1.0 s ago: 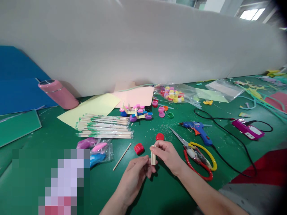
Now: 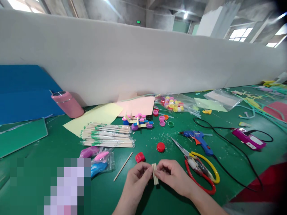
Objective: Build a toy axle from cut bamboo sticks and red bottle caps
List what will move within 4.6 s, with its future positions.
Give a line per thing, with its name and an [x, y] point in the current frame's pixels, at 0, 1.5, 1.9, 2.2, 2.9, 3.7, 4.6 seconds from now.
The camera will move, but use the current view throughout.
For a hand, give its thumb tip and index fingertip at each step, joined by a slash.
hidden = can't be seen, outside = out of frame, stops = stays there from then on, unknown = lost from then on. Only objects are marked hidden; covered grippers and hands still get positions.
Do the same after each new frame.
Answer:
bundle of short bamboo sticks: [155, 174] [176, 159] [171, 157] [154, 162] [152, 165] stops
joined red bottle caps: [140, 158] [142, 161] [142, 166] [142, 168] stops
left hand: [154, 166]/[154, 174] [145, 163]/[144, 156] [143, 168]/[147, 160] [144, 172]/[147, 163] stops
right hand: [154, 172]/[159, 177] [179, 162]/[178, 165] [175, 159]/[171, 160] [159, 159]/[154, 162] [156, 160]/[154, 166] stops

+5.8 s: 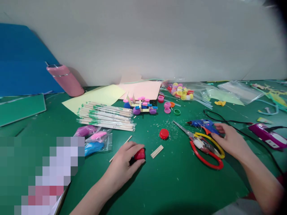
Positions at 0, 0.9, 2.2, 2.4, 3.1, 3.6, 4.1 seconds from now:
blue hot glue gun: [206, 126] [190, 138] [175, 154] [175, 154] [173, 151] stops
right hand: [212, 132]/[213, 127] [196, 150]/[190, 146] [180, 168]/[174, 162] [180, 169]/[173, 161] [178, 164]/[173, 161] [178, 166]/[173, 160] [178, 163]/[173, 161]

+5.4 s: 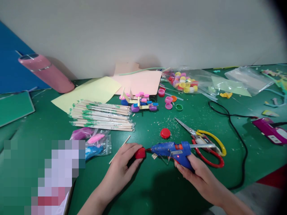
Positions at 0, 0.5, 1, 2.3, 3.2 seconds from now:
bundle of short bamboo sticks: [155, 156] [155, 156] [155, 156] hidden [183, 162]
joined red bottle caps: [140, 153] [140, 154] [141, 155] [149, 156] [149, 156]
blue hot glue gun: [173, 152] [175, 155] [178, 153] [215, 139] [192, 133]
left hand: [140, 159]/[144, 149] [140, 158]/[144, 149] [140, 159]/[144, 149] [163, 151]/[165, 154] [171, 170]/[177, 162]
right hand: [179, 166]/[174, 163] [181, 170]/[181, 171] [183, 166]/[178, 167] [214, 157]/[208, 151] [183, 154]/[187, 148]

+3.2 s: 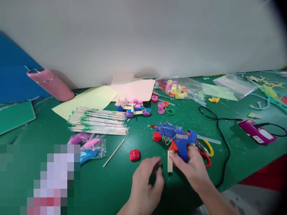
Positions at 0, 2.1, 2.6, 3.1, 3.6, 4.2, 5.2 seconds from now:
bundle of short bamboo sticks: [170, 161] [150, 157] [150, 157] [149, 157] [149, 157] [149, 157] [119, 148]
blue hot glue gun: [177, 135] hidden hidden [197, 157] [197, 158] [196, 159] [202, 123]
left hand: [159, 169]/[164, 162] [148, 163]/[152, 159] [147, 163]/[152, 158] [147, 164]/[151, 158] [148, 164]/[151, 159] [148, 164]/[151, 159] [119, 151]/[119, 149]

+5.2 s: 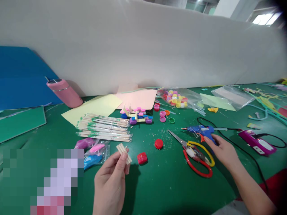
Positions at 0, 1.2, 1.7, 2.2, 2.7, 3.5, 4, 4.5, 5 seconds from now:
bundle of short bamboo sticks: [124, 153] [155, 146] [154, 150] [156, 148] [141, 155] [144, 168] [154, 160] [153, 163] [154, 164]
joined red bottle caps: [142, 158] [144, 158] [141, 158] [126, 148] [117, 145] [124, 154] [138, 162] [139, 165] [140, 165]
left hand: [126, 155]/[125, 153] [147, 162]/[146, 151] [142, 162]/[145, 157] [125, 148]/[124, 145] [114, 147]/[117, 144] [123, 158]/[121, 149] [136, 170]/[136, 159] [138, 173]/[139, 160] [136, 173]/[141, 160]
right hand: [205, 138]/[207, 137] [161, 147]/[161, 155] [160, 149]/[163, 158] [162, 148]/[163, 156] [147, 155]/[147, 163] [152, 165]/[149, 177] [162, 157]/[168, 167] [160, 160]/[167, 169] [161, 163]/[166, 172]

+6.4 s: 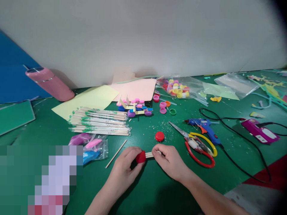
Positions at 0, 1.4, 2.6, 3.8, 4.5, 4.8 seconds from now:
left hand: [142, 160]/[146, 155] [142, 162]/[146, 158] [142, 162]/[145, 160] stops

